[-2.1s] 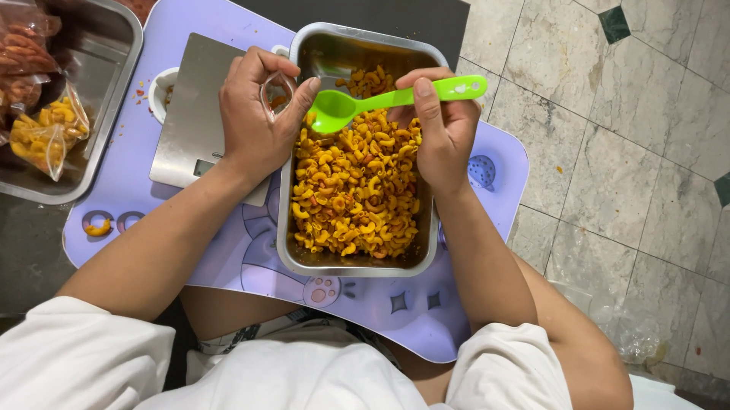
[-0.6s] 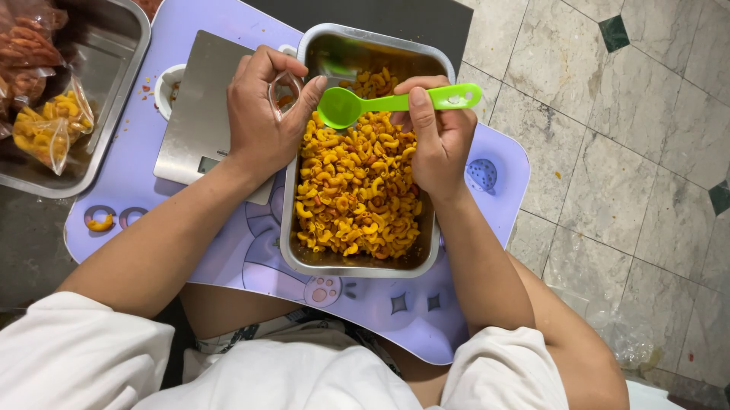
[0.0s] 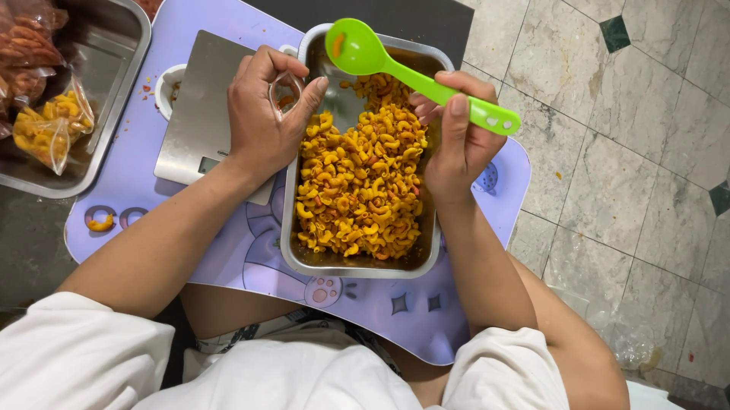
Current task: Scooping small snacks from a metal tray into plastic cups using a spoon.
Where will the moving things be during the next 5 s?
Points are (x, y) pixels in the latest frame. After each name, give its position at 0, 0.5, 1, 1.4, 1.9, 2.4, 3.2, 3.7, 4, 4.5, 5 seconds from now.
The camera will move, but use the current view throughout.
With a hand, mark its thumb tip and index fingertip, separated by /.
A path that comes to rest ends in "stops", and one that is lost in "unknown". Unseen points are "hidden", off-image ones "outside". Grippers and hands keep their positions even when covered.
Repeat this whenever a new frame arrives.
green plastic spoon: (416, 80) (396, 108) (406, 109) (396, 110) (435, 88) (422, 88) (402, 107) (409, 108) (396, 107) stops
right hand: (455, 101)/(440, 78) (413, 98)/(399, 98) (432, 95)/(415, 99) (411, 101)/(398, 102) (465, 95)/(451, 84) (444, 92)/(434, 81) (424, 93)/(412, 97) (429, 95)/(416, 99) (413, 98)/(401, 97) (428, 89)/(414, 91) (419, 93)/(408, 95)

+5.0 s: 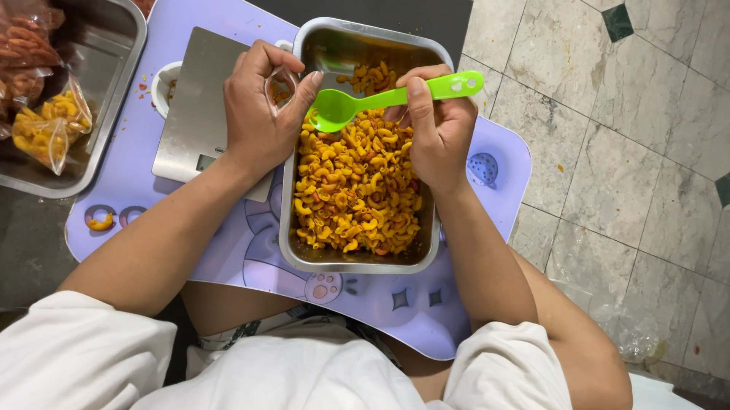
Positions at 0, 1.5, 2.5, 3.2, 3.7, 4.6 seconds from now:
green plastic spoon: (394, 98) (413, 82) (398, 94) (414, 81) (392, 99) (386, 83)
left hand: (315, 79)/(296, 72) (315, 80)/(296, 72) (314, 79)/(295, 72) (316, 79)/(296, 68) (325, 84)/(297, 82) (332, 89)/(306, 86)
right hand: (414, 84)/(403, 87) (449, 73)/(431, 71) (423, 82)/(406, 84) (441, 78)/(426, 73) (414, 85)/(399, 89) (431, 108)/(418, 84)

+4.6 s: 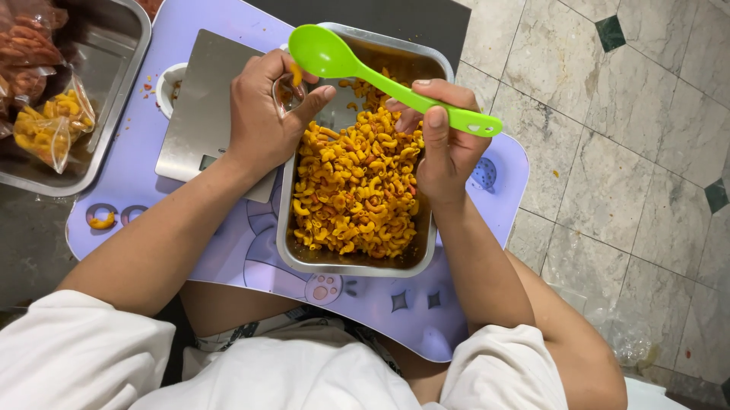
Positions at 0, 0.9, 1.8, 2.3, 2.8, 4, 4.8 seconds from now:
green plastic spoon: (390, 87) (399, 104) (395, 104) (395, 102) (396, 104) (387, 89) (395, 103)
right hand: (434, 111)/(421, 88) (421, 87)/(402, 98) (419, 85)/(400, 96) (419, 83)/(401, 93) (419, 88)/(403, 96) (438, 117)/(420, 95) (413, 88)/(399, 94)

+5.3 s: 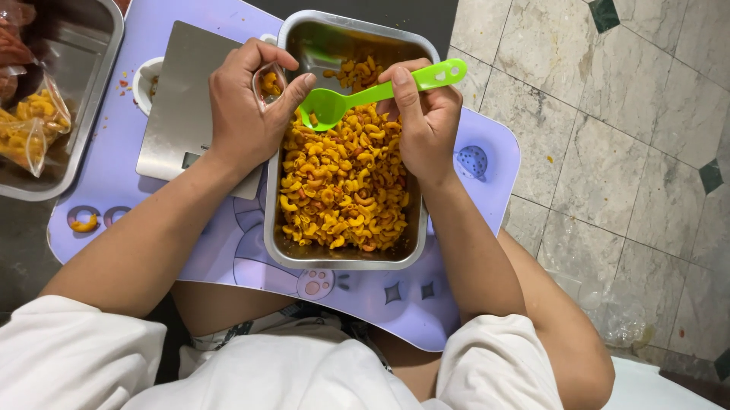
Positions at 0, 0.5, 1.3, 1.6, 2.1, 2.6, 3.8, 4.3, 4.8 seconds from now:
green plastic spoon: (379, 92) (380, 90) (369, 97) (367, 101) (369, 101) (375, 95) (371, 90) (356, 98) (292, 82)
left hand: (309, 81)/(290, 72) (309, 79)/(290, 70) (300, 83)/(278, 77) (297, 84)/(276, 77) (301, 82)/(280, 76) (302, 79)/(282, 74) (299, 74)/(277, 69) (329, 106)/(300, 50) (314, 89)/(313, 77)
right hand: (398, 75)/(383, 83) (400, 71)/(385, 79) (395, 75)/(378, 82) (392, 75)/(375, 86) (399, 77)/(380, 85) (404, 71)/(385, 80) (398, 69)/(383, 74) (373, 88)/(371, 75) outside

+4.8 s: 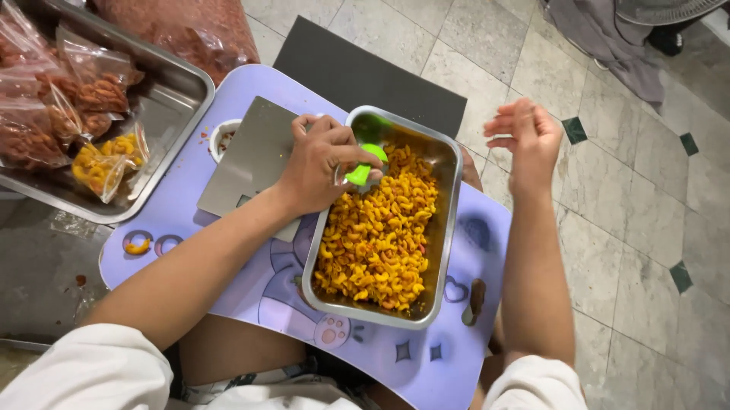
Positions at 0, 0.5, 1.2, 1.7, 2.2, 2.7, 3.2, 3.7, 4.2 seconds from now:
green plastic spoon: (364, 167) (352, 160) (352, 160) (363, 161) (373, 159) (374, 166) (373, 170) (360, 167) (366, 167)
small clear plastic bag: (339, 174) (331, 173) (334, 173) (345, 175) (355, 170) (356, 177) (354, 182) (344, 179) (351, 181)
dark gray board: (367, 85) (367, 85) (410, 87) (407, 93) (403, 92) (402, 85) (385, 88) (368, 99) (368, 99)
left hand: (378, 174)/(380, 166) (374, 160)/(376, 156) (379, 168)/(376, 161) (389, 170)/(386, 165) (392, 169)/(386, 163) (395, 176)/(390, 170) (395, 182)/(389, 175) (386, 179)/(377, 171) (393, 175)/(390, 169)
right hand: (530, 99)/(503, 112) (434, 152)/(449, 150) (474, 178)/(474, 180) (464, 177)/(468, 169) (467, 172)/(472, 169) (477, 171)/(482, 163) (485, 170)/(483, 171) (472, 180)/(473, 181) (446, 182)/(447, 177)

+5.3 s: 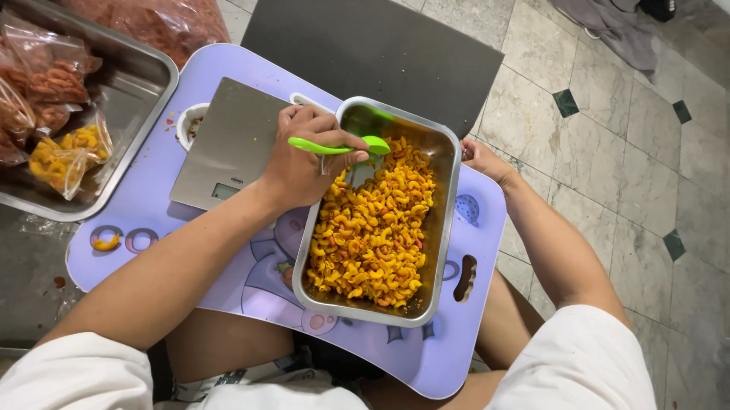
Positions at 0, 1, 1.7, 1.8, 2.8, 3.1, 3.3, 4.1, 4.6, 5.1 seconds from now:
green plastic spoon: (339, 148) (346, 156) (432, 194) (440, 195) (422, 199) (416, 172) (426, 169) (382, 186) (411, 202) (416, 198)
dark gray board: (371, 59) (387, 122) stops
left hand: (366, 154)/(366, 150) (373, 163)/(365, 157) (371, 167)/(366, 142) (368, 163)/(364, 137) (361, 166)/(341, 118) (355, 154)/(334, 115) (359, 151)/(330, 113) (343, 155)/(327, 109) (344, 152)/(331, 111) (344, 156)/(335, 121)
right hand: (452, 171)/(462, 154) (466, 155)/(475, 158) (448, 203)/(451, 205) (462, 203)/(457, 209) (456, 207)/(438, 193) (459, 167)/(435, 162) (468, 168)/(449, 158) (407, 230)/(403, 202) (435, 209)/(423, 196) (460, 199)/(440, 193)

